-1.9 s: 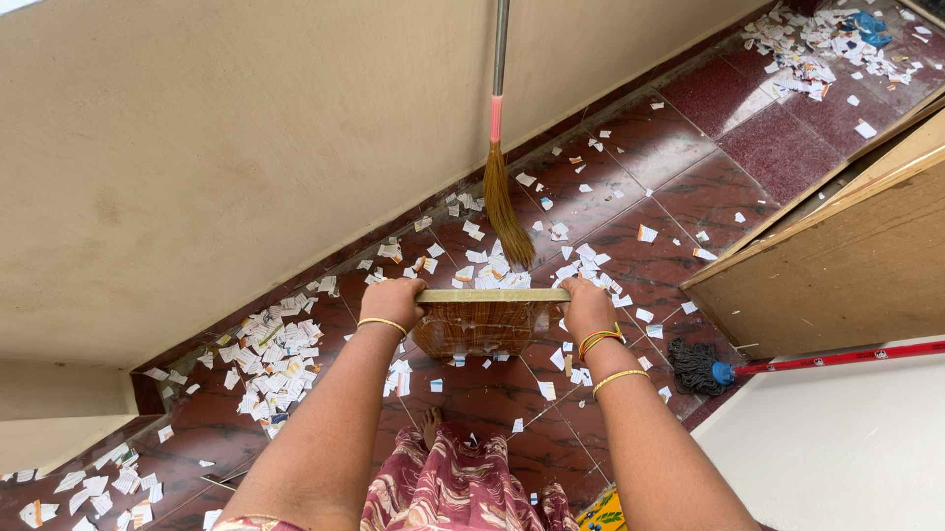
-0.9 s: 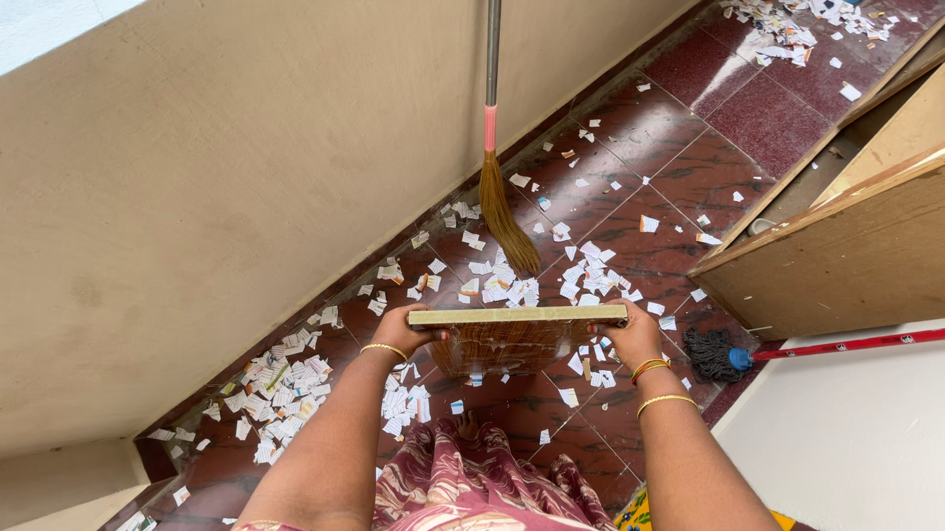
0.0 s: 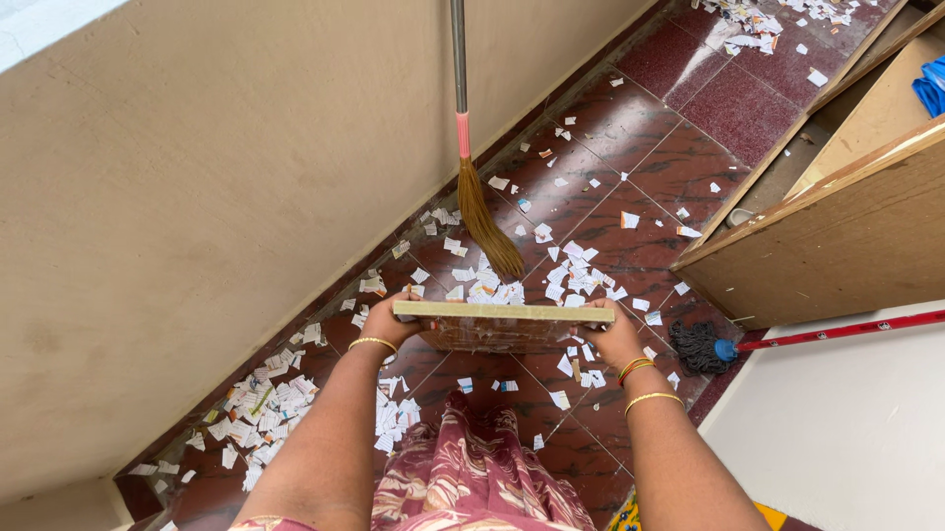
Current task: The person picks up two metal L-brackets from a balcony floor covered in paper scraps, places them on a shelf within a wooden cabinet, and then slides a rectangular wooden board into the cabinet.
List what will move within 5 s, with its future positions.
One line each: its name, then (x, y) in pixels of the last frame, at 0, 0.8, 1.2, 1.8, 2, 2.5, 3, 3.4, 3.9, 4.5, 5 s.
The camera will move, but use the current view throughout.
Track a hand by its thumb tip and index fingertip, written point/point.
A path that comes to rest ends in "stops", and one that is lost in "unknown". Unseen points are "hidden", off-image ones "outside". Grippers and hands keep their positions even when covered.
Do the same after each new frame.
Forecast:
rectangular wood-grain board: (499, 324) (499, 323) (532, 288) (596, 244) (615, 235) (630, 194) (636, 132) (651, 104) (692, 72) (720, 45) (724, 13)
left hand: (435, 328)/(425, 309) (434, 328)/(423, 314) (469, 262)/(458, 248) (529, 185)/(511, 176) (552, 174)/(531, 165) (582, 124)/(557, 122) (596, 58)/(575, 60) (616, 29)/(591, 37) outside/(640, 1) outside outside
right hand: (574, 329)/(585, 313) (570, 334)/(572, 322) (608, 293)/(613, 278) (683, 239)/(692, 226) (699, 231)/(712, 217) (711, 197)/(726, 182) (710, 150)/(726, 134) (723, 123)/(739, 111) (761, 90)/(773, 82) (790, 58)/(802, 47) (790, 33)/(803, 23)

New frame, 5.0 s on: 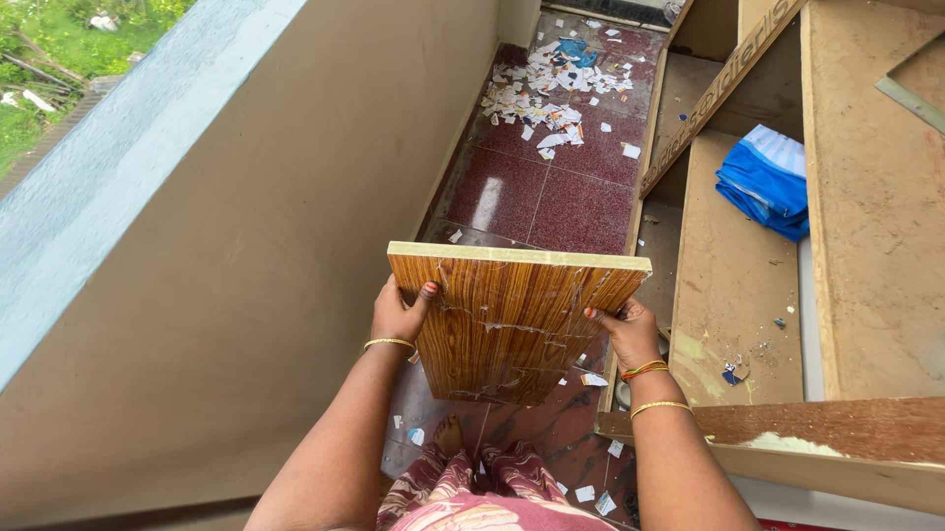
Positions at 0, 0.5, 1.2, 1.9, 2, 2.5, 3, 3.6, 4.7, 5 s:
rectangular wood-grain board: (508, 329) (498, 284) (518, 233) (546, 186) (548, 181) (546, 140) (539, 101) (557, 80) (601, 34) (594, 15)
left hand: (436, 283)/(417, 273) (434, 232)/(418, 229) (460, 179)/(442, 178) (491, 134)/(472, 136) (493, 127)/(474, 129) (498, 85)/(480, 92) (495, 46)/(481, 53) (517, 25)/(500, 34) outside outside
right hand: (588, 312)/(595, 294) (578, 280)/(588, 264) (591, 228)/(600, 213) (615, 178)/(623, 163) (617, 173)/(624, 158) (613, 138)/(621, 126) (604, 106)/(614, 95) (619, 82)/(628, 72) (660, 33)/(667, 25) (654, 12)/(661, 4)

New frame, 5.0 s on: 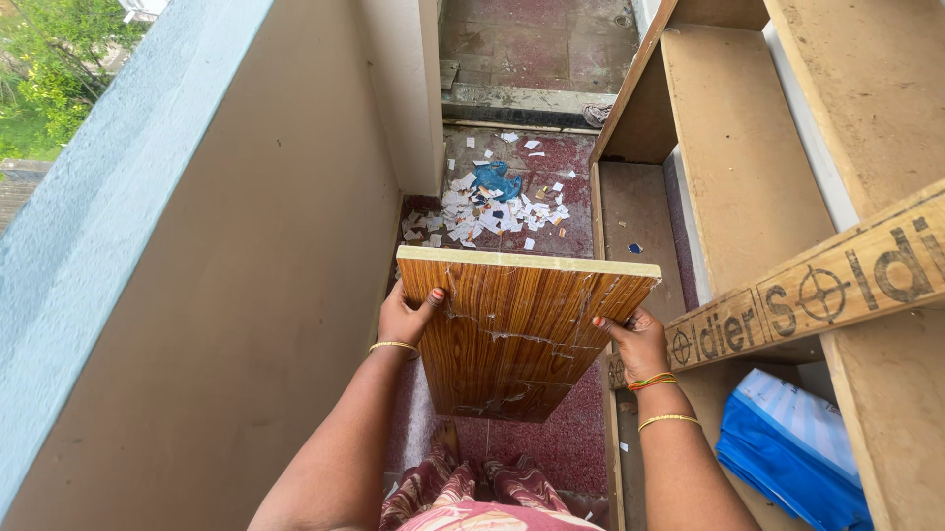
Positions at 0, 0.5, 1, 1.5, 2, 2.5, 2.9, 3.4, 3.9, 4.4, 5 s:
rectangular wood-grain board: (511, 339) (487, 283) (491, 248) (521, 204) (551, 176) (561, 143) (559, 112) (560, 91) (550, 94) (540, 75) (547, 98)
left hand: (440, 291)/(425, 275) (419, 236)/(409, 228) (425, 200)/(420, 200) (461, 164)/(457, 166) (495, 145)/(491, 144) (531, 88)/(527, 92) (548, 58)/(538, 63) (549, 31)/(540, 48) (527, 11)/(524, 31) outside/(484, 15) (547, 75)/(541, 88)
right hand: (596, 321)/(603, 303) (568, 270)/(577, 254) (571, 234)/(578, 219) (598, 187)/(604, 175) (622, 164)/(630, 152) (639, 153)/(649, 143) (614, 122)/(638, 131) (511, 160)/(473, 190) (526, 190)/(510, 189) (556, 150)/(559, 158) (567, 138)/(568, 150)

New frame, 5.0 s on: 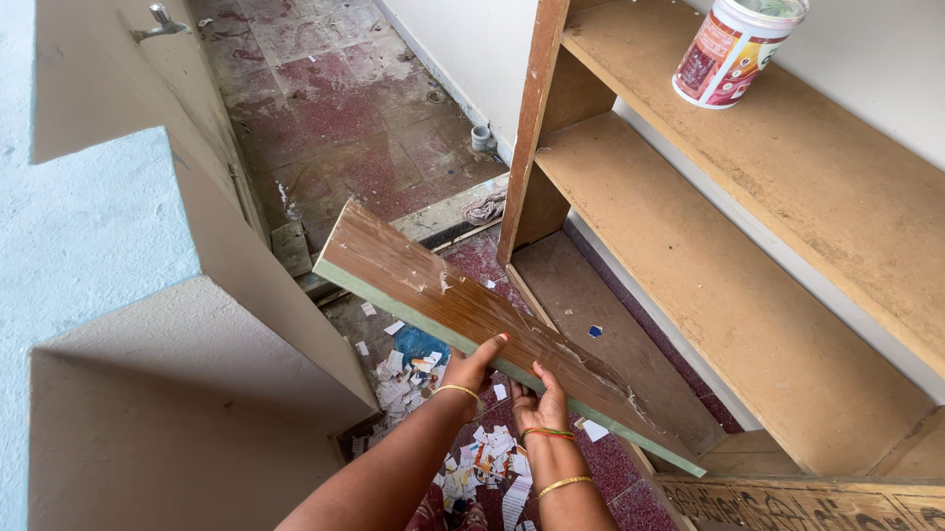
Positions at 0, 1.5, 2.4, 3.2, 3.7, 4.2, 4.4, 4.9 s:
rectangular wood-grain board: (492, 335) (479, 262) (608, 272) (655, 293) (657, 299) (652, 311) (649, 308) (653, 298)
left hand: (498, 341)/(483, 335) (412, 279)/(417, 278) (564, 244)/(568, 248) (596, 216)/(595, 221) (602, 220)/(600, 222) (603, 224)/(604, 233) (605, 215)/(605, 230) (607, 208)/(602, 224)
right hand: (537, 363)/(538, 362) (584, 338)/(585, 327) (696, 336)/(692, 330) (691, 323)/(689, 322) (690, 316)/(691, 318) (678, 322)/(682, 330) (690, 322)/(682, 330) (737, 305)/(691, 315)

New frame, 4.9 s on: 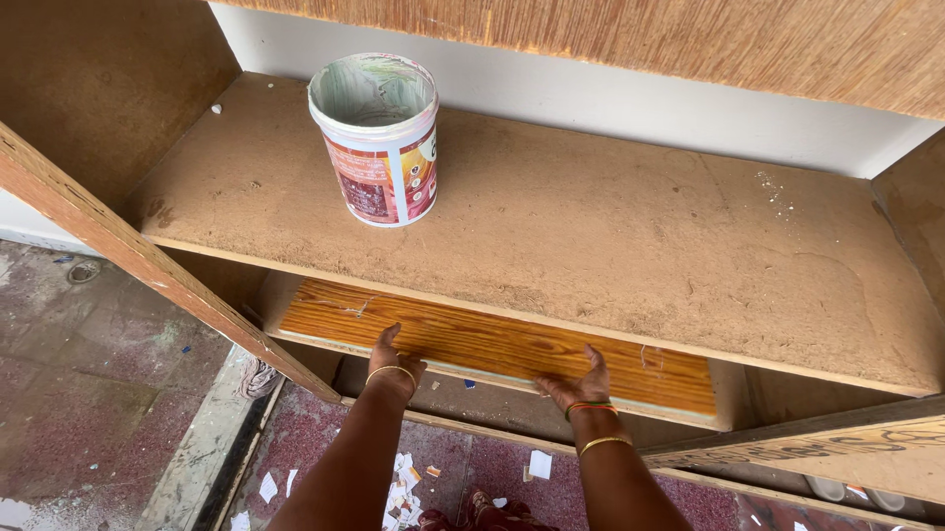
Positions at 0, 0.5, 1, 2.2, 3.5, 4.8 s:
rectangular wood-grain board: (495, 332) (495, 331) (503, 305) (503, 305) (503, 305) hidden
left hand: (397, 323)/(404, 333) (418, 329)/(421, 341) (453, 351)/(450, 336) (601, 438)/(620, 433) outside outside
right hand: (585, 345)/(553, 370) (571, 361)/(561, 382) (571, 375)/(554, 384) outside/(730, 520) outside outside

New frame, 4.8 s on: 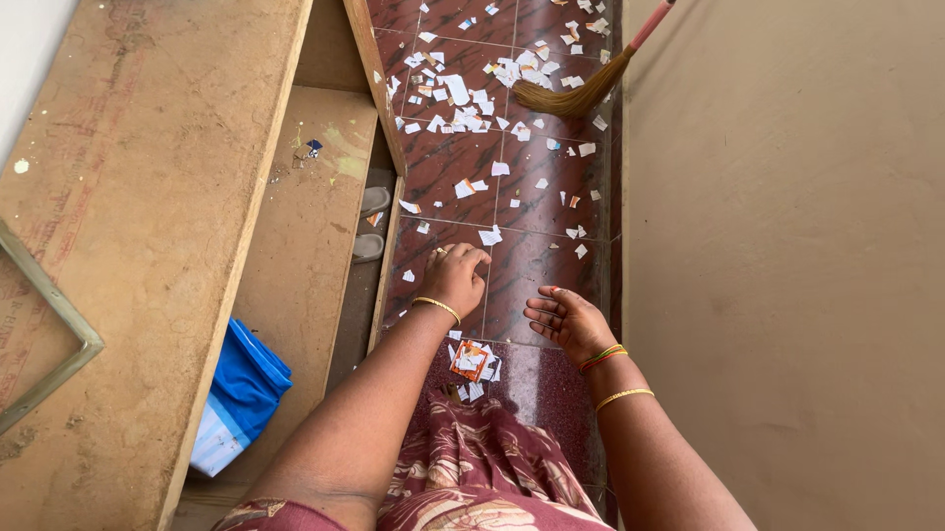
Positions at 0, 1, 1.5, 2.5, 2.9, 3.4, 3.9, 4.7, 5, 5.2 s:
left hand: (474, 277)/(485, 262) (516, 213)/(517, 173) (621, 127)/(629, 82) (592, 48)/(598, 9) outside outside outside outside outside outside
right hand: (557, 291)/(542, 291) (595, 220)/(585, 219) (687, 131)/(676, 128) (661, 73)/(652, 77) outside outside outside outside outside outside

